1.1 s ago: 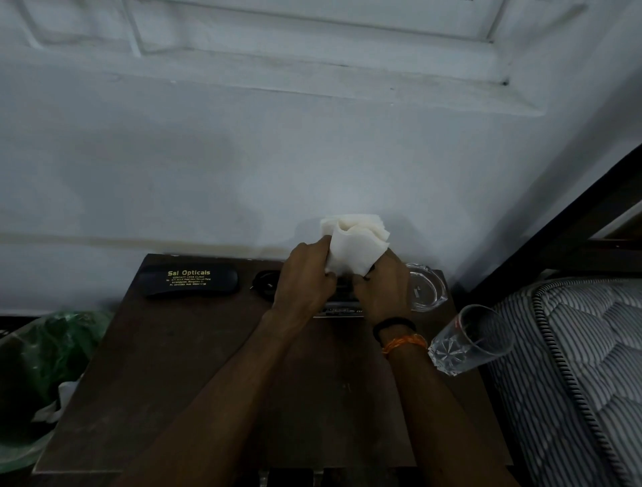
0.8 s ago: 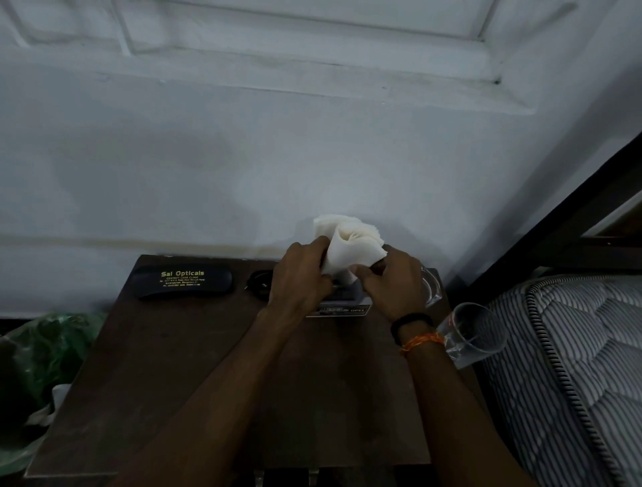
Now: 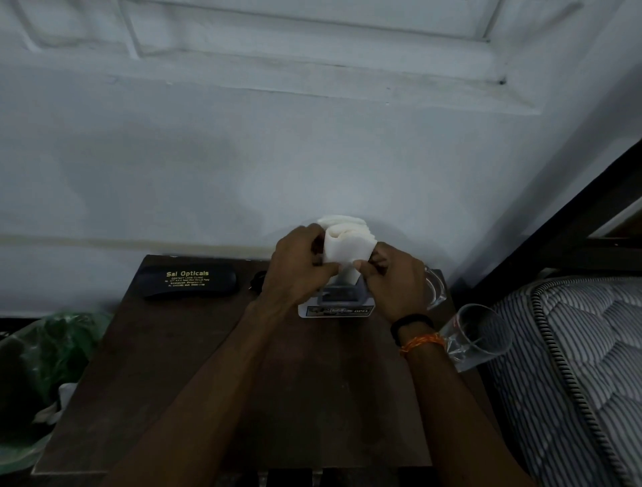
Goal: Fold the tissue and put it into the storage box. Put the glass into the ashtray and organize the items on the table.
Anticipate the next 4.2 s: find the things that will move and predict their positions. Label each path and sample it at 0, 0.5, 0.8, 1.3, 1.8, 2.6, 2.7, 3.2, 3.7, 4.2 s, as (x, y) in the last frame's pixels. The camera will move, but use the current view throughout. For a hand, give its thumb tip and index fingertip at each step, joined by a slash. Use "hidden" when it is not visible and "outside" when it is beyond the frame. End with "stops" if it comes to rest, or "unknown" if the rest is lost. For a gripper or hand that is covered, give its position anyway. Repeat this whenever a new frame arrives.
clear drinking glass: (473, 338) (473, 338) (473, 338) (473, 338) (473, 338) (473, 338) (473, 338) (469, 339) (458, 268) (428, 264)
left hand: (342, 264)/(331, 236) (337, 256)/(326, 239) (338, 256)/(328, 238) (333, 268)/(312, 257) (297, 312)/(290, 312) (395, 372)/(397, 337) (394, 374)/(395, 338) (387, 374)/(391, 343) (388, 371)/(394, 337) (389, 371)/(393, 336)
right hand: (357, 258)/(364, 255) (353, 258)/(362, 258) (355, 259)/(362, 259) (353, 278)/(371, 281) (340, 333)/(353, 335) (443, 343)/(538, 319) (440, 343)/(534, 320) (445, 334)/(505, 317) (438, 260)/(489, 243) (413, 261)/(450, 238)

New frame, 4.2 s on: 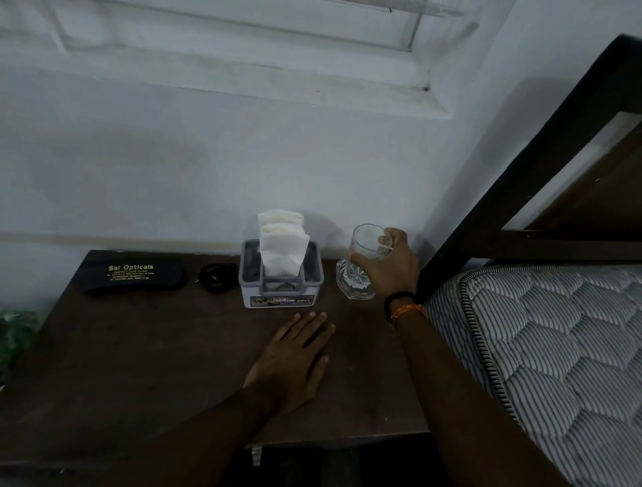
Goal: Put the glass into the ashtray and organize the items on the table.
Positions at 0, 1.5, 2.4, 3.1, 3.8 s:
left hand: (325, 355)/(332, 323) (327, 356)/(332, 323) (257, 318)/(249, 285) (255, 330)/(252, 290) (130, 314)/(134, 295)
right hand: (349, 253)/(385, 231) (335, 292)/(386, 274) (294, 292)/(309, 286) (298, 295)/(315, 290) (230, 317)/(233, 321)

